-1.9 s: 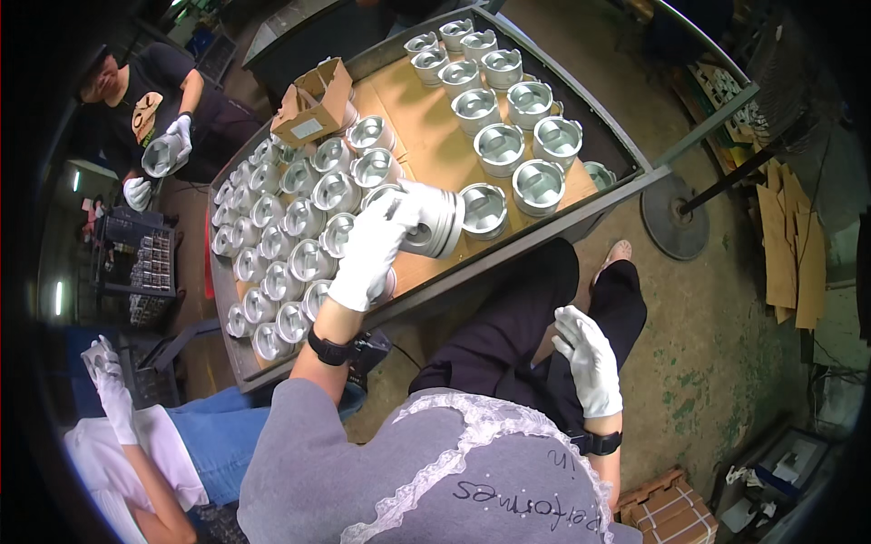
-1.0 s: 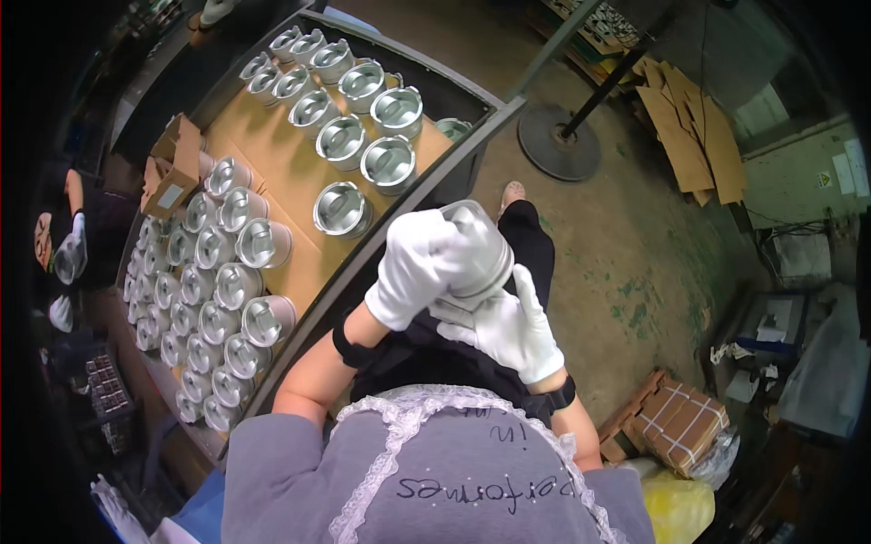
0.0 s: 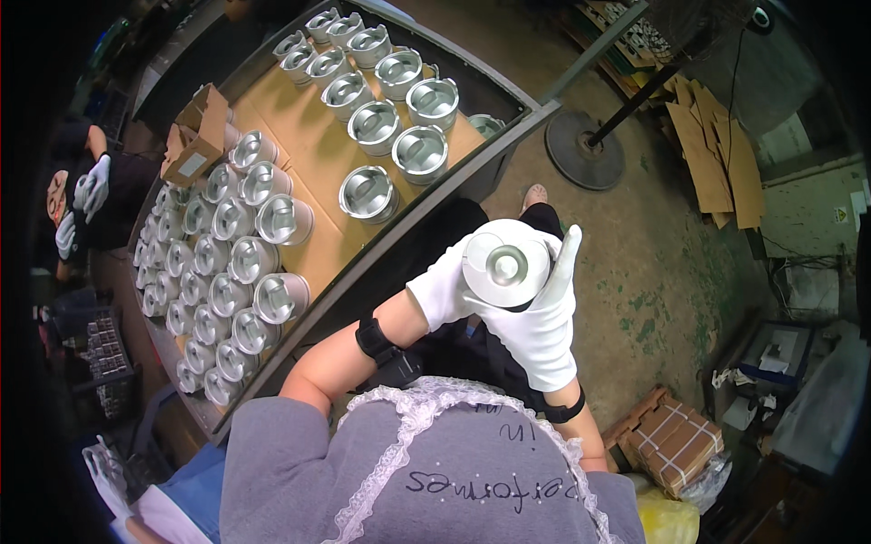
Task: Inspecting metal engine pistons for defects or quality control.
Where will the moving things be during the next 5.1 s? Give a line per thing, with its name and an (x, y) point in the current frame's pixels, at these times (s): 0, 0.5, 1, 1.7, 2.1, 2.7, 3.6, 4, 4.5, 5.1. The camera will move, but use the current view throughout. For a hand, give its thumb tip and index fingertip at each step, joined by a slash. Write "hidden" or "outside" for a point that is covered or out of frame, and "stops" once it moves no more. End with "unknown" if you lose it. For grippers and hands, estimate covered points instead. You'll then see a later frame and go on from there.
silver metal piston: (506, 264) (500, 244) (516, 247) (518, 250) (518, 256) (512, 248) (485, 249) (539, 254) (548, 285) (522, 283)
left hand: (511, 286)/(514, 255) (473, 225)/(469, 198) (476, 205)/(492, 220) (520, 255)/(481, 192) (458, 226)/(462, 194) (489, 240)/(509, 221) (492, 223)/(536, 227) (533, 283)/(507, 207) (553, 313)/(527, 217) (520, 311)/(512, 231)
right hand: (477, 293)/(579, 226) (502, 288)/(530, 242) (523, 288)/(483, 258) (522, 276)/(519, 245) (519, 293)/(504, 258) (524, 278)/(566, 232) (500, 298)/(544, 252) (580, 264)/(566, 235) (608, 261)/(572, 226) (568, 255)/(534, 232)

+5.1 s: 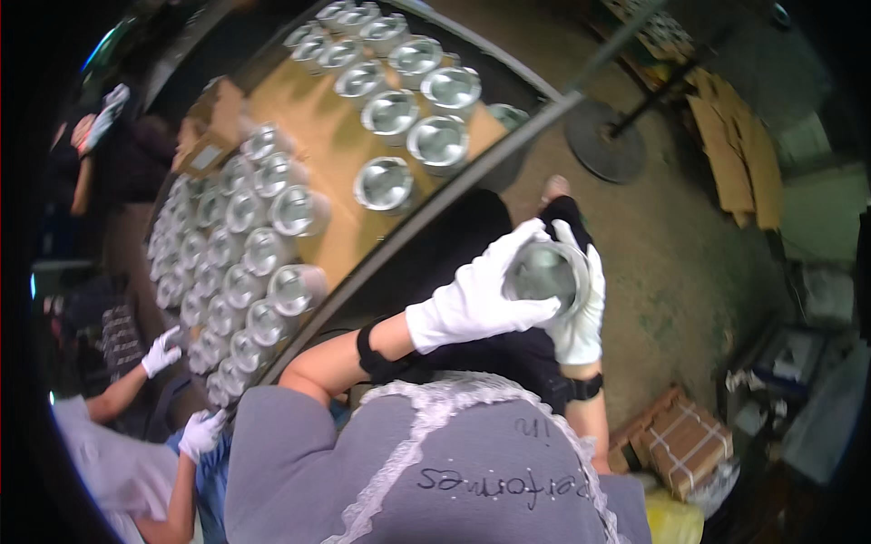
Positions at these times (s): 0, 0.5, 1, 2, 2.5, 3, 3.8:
silver metal piston: (544, 280) (364, 167) (351, 148) stops
silver metal piston: (299, 211) hidden hidden (319, 221) (472, 220) (550, 250) (527, 260)
left hand: (541, 309)/(537, 227) (342, 156)/(348, 138) (343, 141)/(340, 140) (315, 188)/(314, 193) (460, 189)/(481, 187) (533, 248)/(533, 252) (505, 224)/(528, 232)
right hand: (592, 253)/(558, 228) (546, 266)/(519, 243) (550, 286)/(533, 270) (533, 277)/(516, 263) (544, 279)/(512, 266) (596, 261)/(556, 226) (513, 299)/(580, 234)

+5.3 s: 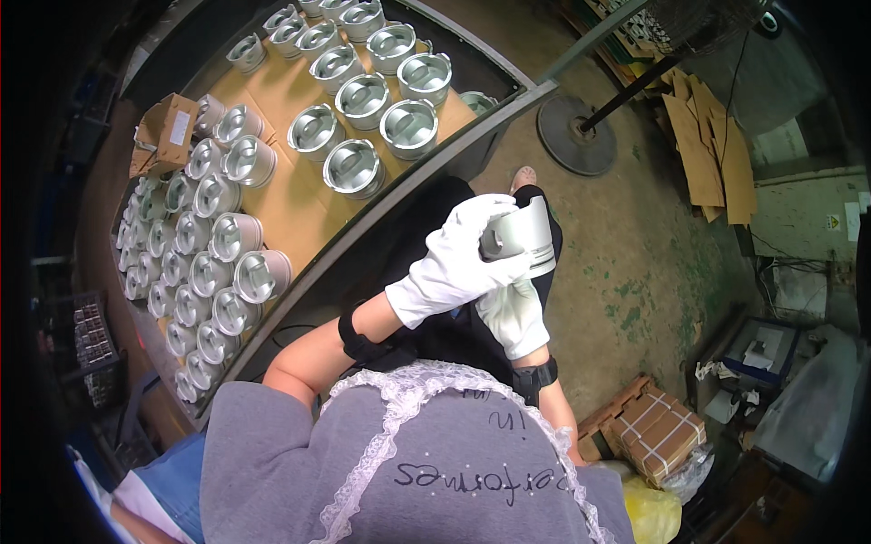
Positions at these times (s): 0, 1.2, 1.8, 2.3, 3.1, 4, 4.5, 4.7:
silver metal piston: (519, 238) (490, 246) (472, 242) (480, 246) (475, 241) (481, 240) (384, 201) (374, 219)
black marker pen: hidden hidden hidden hidden hidden (154, 107) (311, 156) (327, 165)
left hand: (520, 261)/(509, 205) (484, 239)/(476, 226) (461, 235)/(463, 232) (308, 193)/(298, 173) (160, 127)/(168, 123) (157, 101)/(166, 100) (311, 191)/(320, 189) (331, 202)/(341, 194)
right hand: (516, 265)/(492, 247) (496, 275)/(465, 260) (488, 269)/(450, 265) (492, 266)/(463, 266) (472, 248)/(467, 246) (472, 214)/(449, 213) (407, 223)/(373, 231) (411, 238)/(372, 249)

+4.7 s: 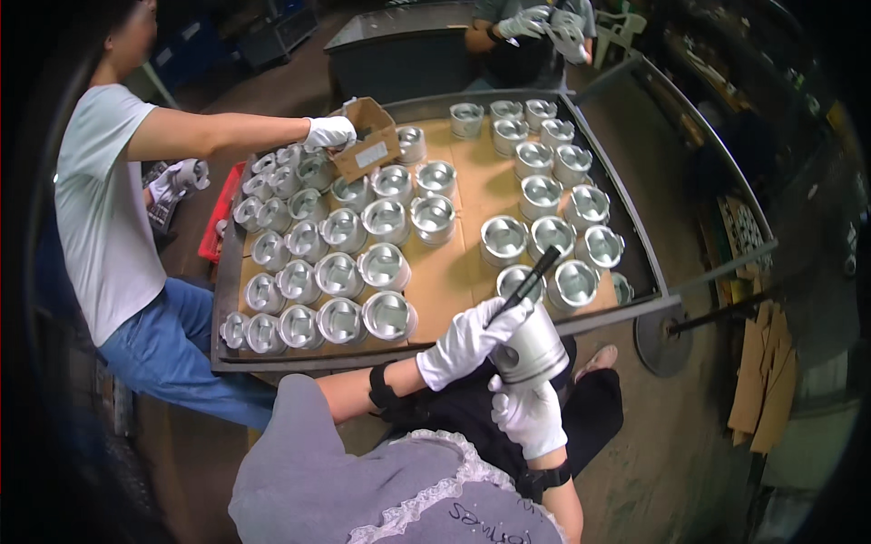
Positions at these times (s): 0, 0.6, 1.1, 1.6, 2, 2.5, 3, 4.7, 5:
silver metal piston: (527, 344) (503, 398) (498, 413) (487, 380) (472, 367) (393, 332) (348, 294) (326, 311) (331, 310)
black marker pen: (523, 287) (577, 318) (568, 329) (595, 424) (547, 446) (552, 398) (554, 395) (546, 400) (548, 402)
left hand: (514, 317)/(516, 312) (540, 353)/(527, 366) (540, 366)/(518, 380) (501, 316)/(495, 346) (476, 315)/(486, 323) (376, 273)/(385, 299) (315, 261)/(328, 250) (295, 268)/(311, 280) (298, 270)/(316, 270)
right hand: (540, 371)/(503, 361) (565, 319)/(564, 306) (554, 310)/(542, 332) (562, 389)/(564, 397) (497, 425)/(510, 432) (537, 370)/(525, 387) (529, 370)/(522, 385) (523, 376)/(519, 391) (523, 377)/(520, 392)

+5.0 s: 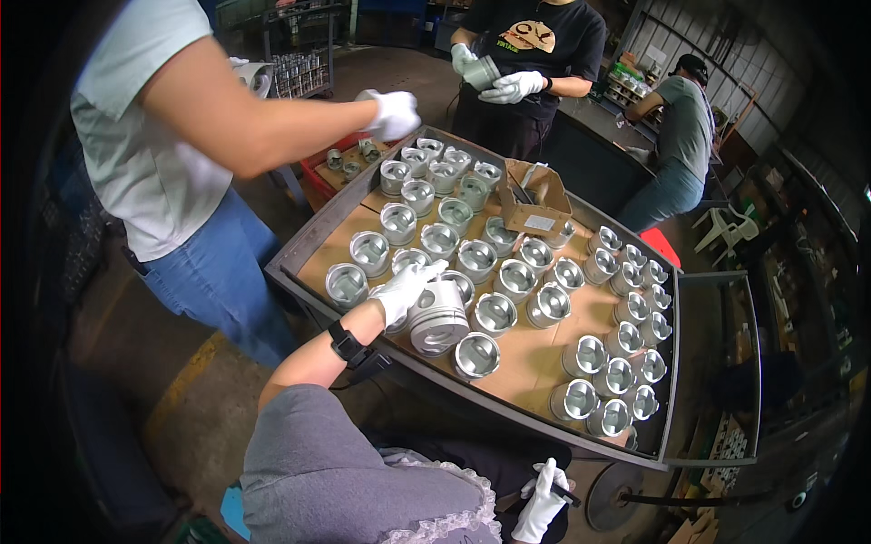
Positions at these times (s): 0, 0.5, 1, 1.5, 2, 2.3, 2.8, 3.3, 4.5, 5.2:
silver metal piston: (437, 316) (409, 219) hidden hidden hidden hidden hidden hidden hidden hidden
silver metal piston: (548, 305) (548, 305) (548, 305) (548, 305) (548, 305) (548, 305) (548, 305) (551, 306) (575, 468) (586, 493)
black marker pen: (557, 490) (556, 492) (555, 496) (607, 471) (585, 455) (582, 452) (584, 250) hidden hidden hidden
left hand: (439, 265)/(445, 275) (407, 172)/(412, 189) (506, 236)/(498, 254) (534, 449)/(535, 436) (540, 472)/(519, 465) (531, 456)/(530, 442) (568, 276)/(558, 287) (546, 313)/(542, 305) (567, 472)/(583, 465) (608, 474)/(610, 468)
right hand: (552, 462)/(538, 473) (554, 465)/(539, 475) (551, 469)/(539, 480) (611, 450)/(600, 460) (584, 433)/(574, 450) (584, 431)/(571, 444) (574, 456)/(565, 447) (562, 471)/(552, 461) (571, 512)/(559, 505) (567, 512)/(542, 500)

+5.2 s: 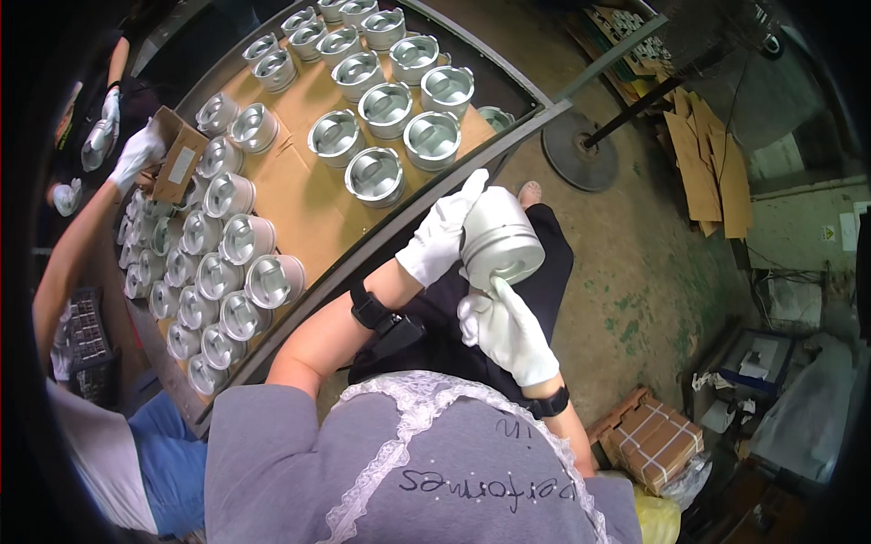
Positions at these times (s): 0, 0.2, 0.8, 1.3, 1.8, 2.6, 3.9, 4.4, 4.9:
silver metal piston: (499, 239) (515, 248) (532, 240) (534, 244) (532, 243) (532, 244) (480, 247) (437, 250) (485, 244)
left hand: (490, 200)/(492, 185) (508, 209)/(508, 219) (488, 243)/(491, 217) (475, 238)/(472, 217) (487, 243)/(486, 207) (492, 242)/(495, 218) (494, 266)/(507, 232) (438, 273)/(442, 222) (199, 151)/(198, 144)
right hand: (505, 281)/(465, 300) (513, 285)/(473, 275) (536, 261)/(533, 231) (530, 282)/(496, 251) (529, 277)/(496, 253) (527, 276)/(520, 247) (486, 280)/(530, 233) (448, 277)/(460, 223) (446, 205)/(436, 183)

